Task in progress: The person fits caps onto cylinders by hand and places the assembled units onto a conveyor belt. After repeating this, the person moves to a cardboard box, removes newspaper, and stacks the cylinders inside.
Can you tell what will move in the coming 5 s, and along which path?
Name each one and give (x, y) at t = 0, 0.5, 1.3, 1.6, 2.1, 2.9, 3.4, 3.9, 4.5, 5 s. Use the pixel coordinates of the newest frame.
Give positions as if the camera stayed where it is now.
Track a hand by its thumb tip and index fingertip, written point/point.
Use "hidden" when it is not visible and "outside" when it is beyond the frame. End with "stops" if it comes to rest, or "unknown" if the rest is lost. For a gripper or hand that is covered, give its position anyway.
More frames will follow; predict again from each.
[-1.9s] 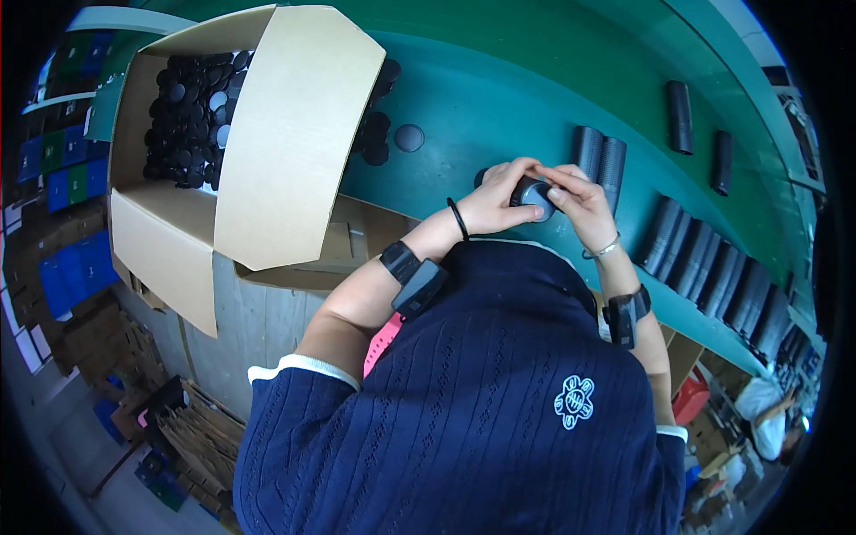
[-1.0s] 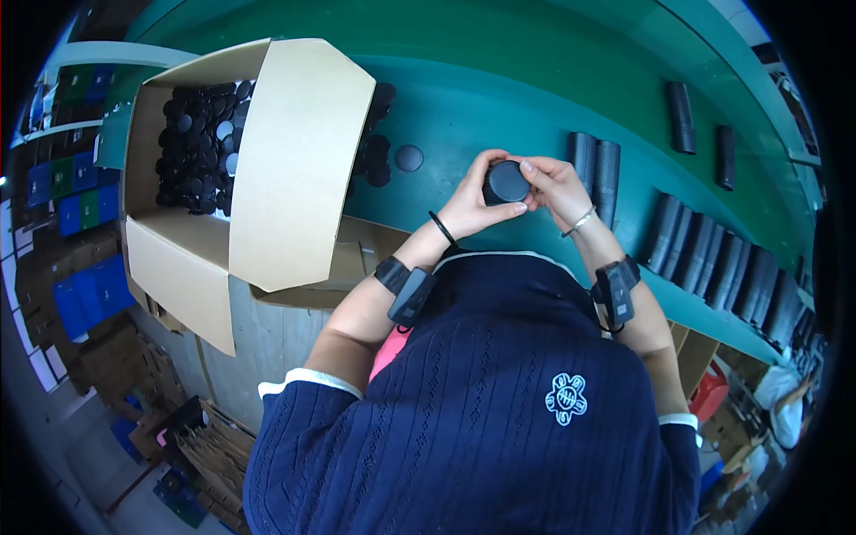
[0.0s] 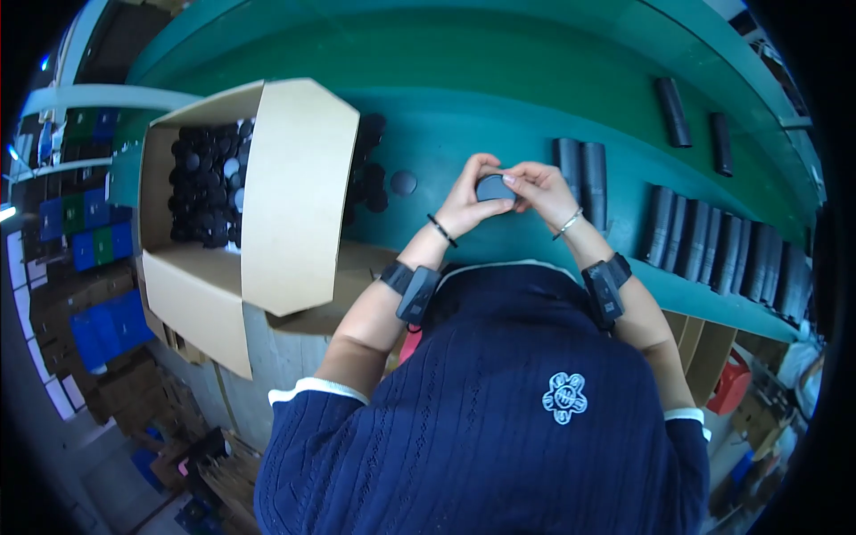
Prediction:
black plastic cylinder: (495, 190) (614, 123) (616, 82) stops
black plastic cylinder: (567, 171) (561, 181) (536, 187) (540, 185) (554, 191) (526, 77) (497, 44) (514, 46) stops
black plastic cylinder: (594, 186) (594, 186) (594, 186) (594, 186) (594, 186) (594, 186) (590, 184) (550, 172) (544, 175) (536, 179)
left hand: (510, 204)/(498, 163) (572, 166)/(536, 130) (542, 214)/(533, 171) (537, 201)/(534, 171) (532, 199)/(521, 151) (526, 81)/(497, 60) (487, 33)/(467, 26) (546, 198)/(547, 151) (552, 194)/(545, 147) (550, 200)/(545, 159)
right hand: (508, 177)/(502, 176) (613, 151)/(630, 131) (550, 178)/(544, 173) (538, 184)/(529, 169) (528, 174)/(521, 168) (607, 205)/(603, 196) (580, 202)/(602, 184) (568, 172)/(554, 156) (560, 173)/(550, 161) (580, 180)/(564, 162)

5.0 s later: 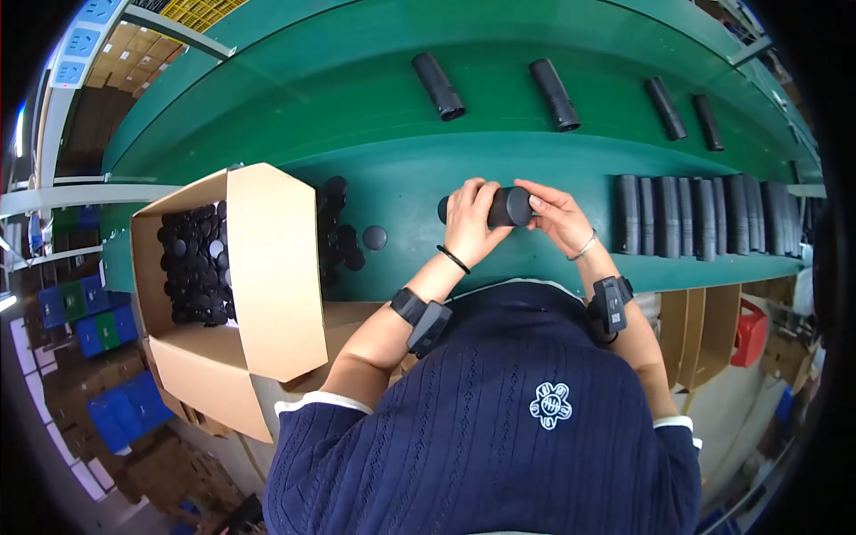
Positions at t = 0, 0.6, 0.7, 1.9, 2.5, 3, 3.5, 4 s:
black plastic cylinder: (492, 207) (490, 235) (487, 231) (408, 98) (408, 98) hidden hidden hidden
newspaper sheet: (643, 323) (643, 323) (643, 323) (643, 323) (643, 323) (638, 313) (656, 318) (664, 431)
left hand: (512, 222)/(498, 186) (503, 222)/(509, 204) (495, 211)/(500, 195) outside/(625, 522) (601, 372)/(601, 361) (579, 371)/(578, 361) (595, 358)/(596, 352) (615, 315)/(611, 309)
right hand: (535, 197)/(517, 184) (524, 205)/(508, 184) (527, 207)/(512, 186) (552, 419)/(553, 414) (620, 393)/(619, 390) (608, 354)/(607, 353) (633, 343)/(631, 347) (619, 447)/(619, 449)

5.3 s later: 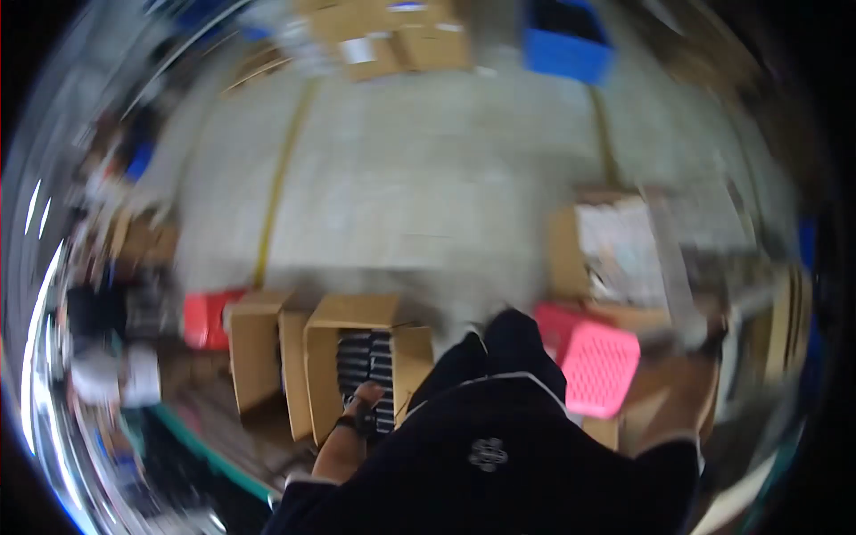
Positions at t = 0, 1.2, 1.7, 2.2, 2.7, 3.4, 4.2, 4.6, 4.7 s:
newspaper sheet: (695, 247) (664, 253) (656, 259) (639, 266) (641, 262) (633, 244) hidden hidden hidden
bunch of black plastic cylinders: (372, 406) (372, 406) (372, 406) (372, 406) (372, 406) (372, 406) (372, 406) (382, 370) (380, 371)
left hand: (383, 394)/(382, 394) (617, 255)/(622, 244) (612, 278)/(621, 253) (599, 286)/(607, 262) (590, 275)/(604, 255) (492, 290)/(487, 287) (384, 413)/(388, 414) (395, 387)/(387, 399) (395, 388)/(386, 399)
right hand: (702, 277)/(694, 279) (594, 276)/(606, 268) (658, 269)/(677, 263) (646, 282)/(665, 270) (640, 309)/(661, 299) (577, 281)/(576, 273) (390, 350)/(390, 345) (401, 322)/(390, 314) (400, 324)/(389, 317)

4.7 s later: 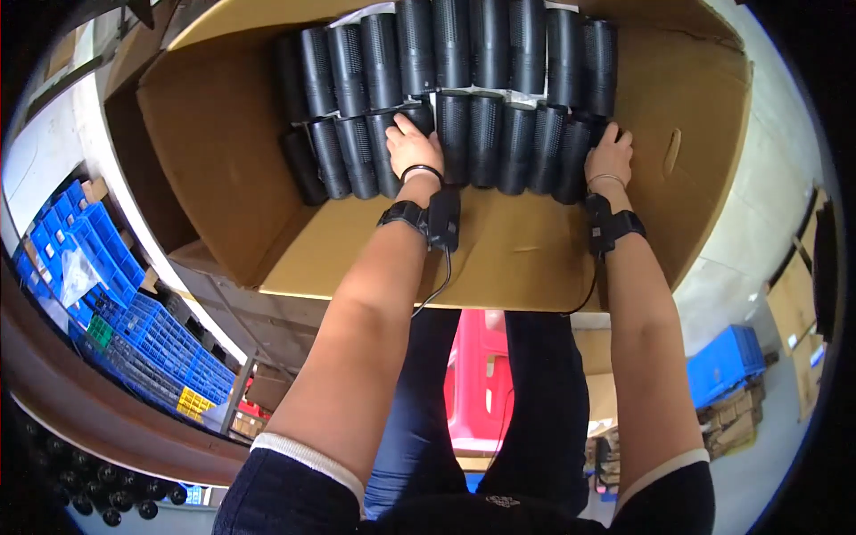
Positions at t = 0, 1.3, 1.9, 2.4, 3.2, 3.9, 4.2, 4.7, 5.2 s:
bunch of black plastic cylinders: (506, 144) (513, 151) (519, 163) (509, 155) (496, 156) (498, 240) outside outside (244, 511)
left hand: (433, 135)/(394, 116) (480, 152)/(432, 114) (498, 164)/(469, 125) (471, 151)/(473, 116) (469, 137)/(481, 124) (445, 242)/(472, 186) (361, 517)/(387, 484) outside/(277, 531) (249, 487)/(246, 473)
right hand: (599, 150)/(614, 126) (566, 165)/(568, 139) (560, 172)/(554, 151) (553, 180)/(533, 146) (547, 168)/(523, 136) (587, 260)/(549, 175) outside/(470, 462) outside (235, 509)/(226, 483)

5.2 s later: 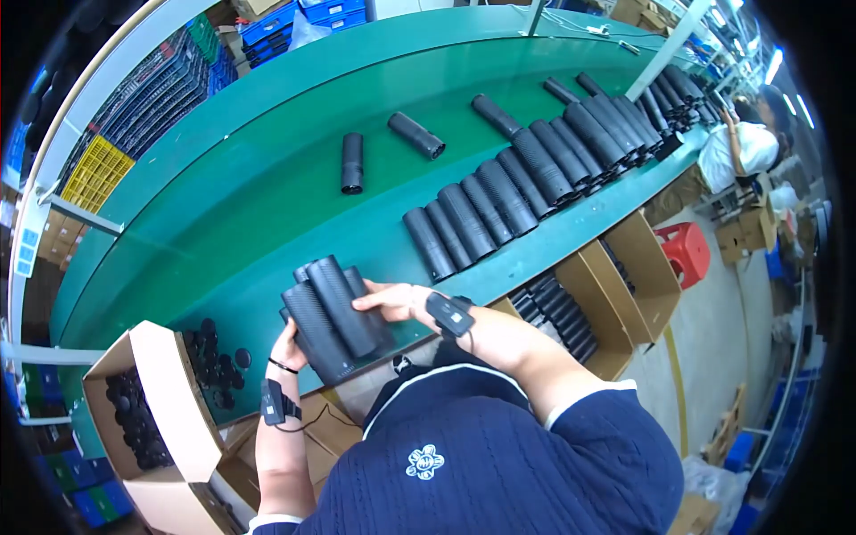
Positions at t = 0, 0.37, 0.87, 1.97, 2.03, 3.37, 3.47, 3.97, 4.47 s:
bunch of black plastic cylinders: (332, 318) (308, 308) (313, 302) (323, 290) stops
black plastic cylinder: hidden hidden hidden (250, 332) (250, 334) (235, 322) (239, 322) (244, 347) (235, 335)
left hand: (290, 316)/(314, 309) (265, 308)/(289, 303) (274, 315)/(287, 313) (265, 336)/(241, 317) (263, 338)/(242, 318) (247, 328)/(222, 314) (248, 334)/(223, 316) (255, 355)/(222, 338) (251, 345)/(233, 332)
right hand: (355, 306)/(339, 286) (317, 292)/(313, 283) (342, 282)/(349, 270) (366, 251)/(370, 219) (368, 249)/(375, 220) (226, 319)/(220, 310) (243, 341)/(227, 317) (249, 365)/(219, 337) (253, 345)/(233, 332)

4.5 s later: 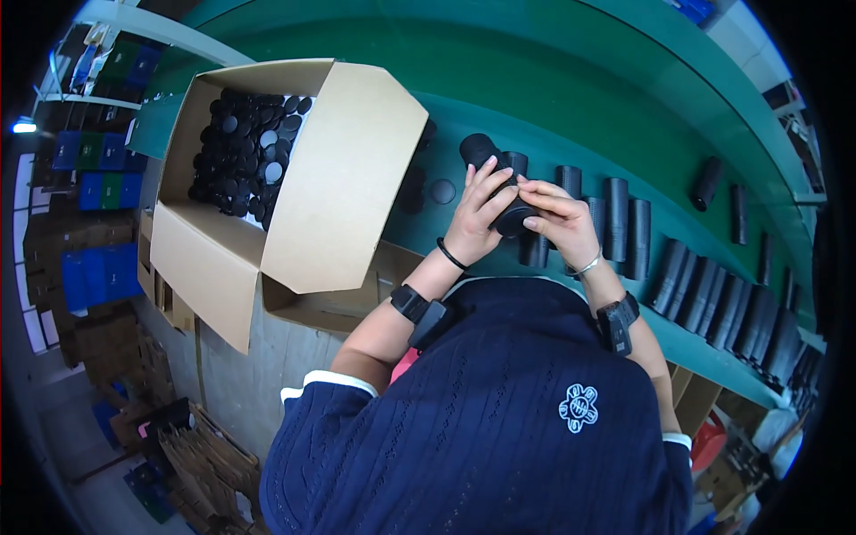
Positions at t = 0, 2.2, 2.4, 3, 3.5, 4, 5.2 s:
black plastic cylinder: (499, 186) (691, 166) stops
black plastic cylinder: (515, 166) (518, 195) (534, 155) (643, 120) stops
black plastic cylinder: (534, 246) (534, 246) (534, 246) (530, 182) (535, 179) (687, 274) (671, 267)
black plastic cylinder: (567, 187) (567, 187) (567, 187) (567, 187) (567, 187) (535, 204) (574, 225)
left hand: (512, 214)/(519, 190) (522, 207)/(526, 182) (500, 137)/(518, 126) (541, 205)/(534, 164) (524, 166)/(523, 152) (545, 210)/(520, 161) (574, 249)/(575, 201)
right hand: (529, 225)/(523, 194) (542, 222)/(542, 184) (545, 200)/(552, 147) (580, 145)/(573, 141) (538, 204)/(542, 158) (671, 292)/(701, 284) (592, 219)/(584, 204)

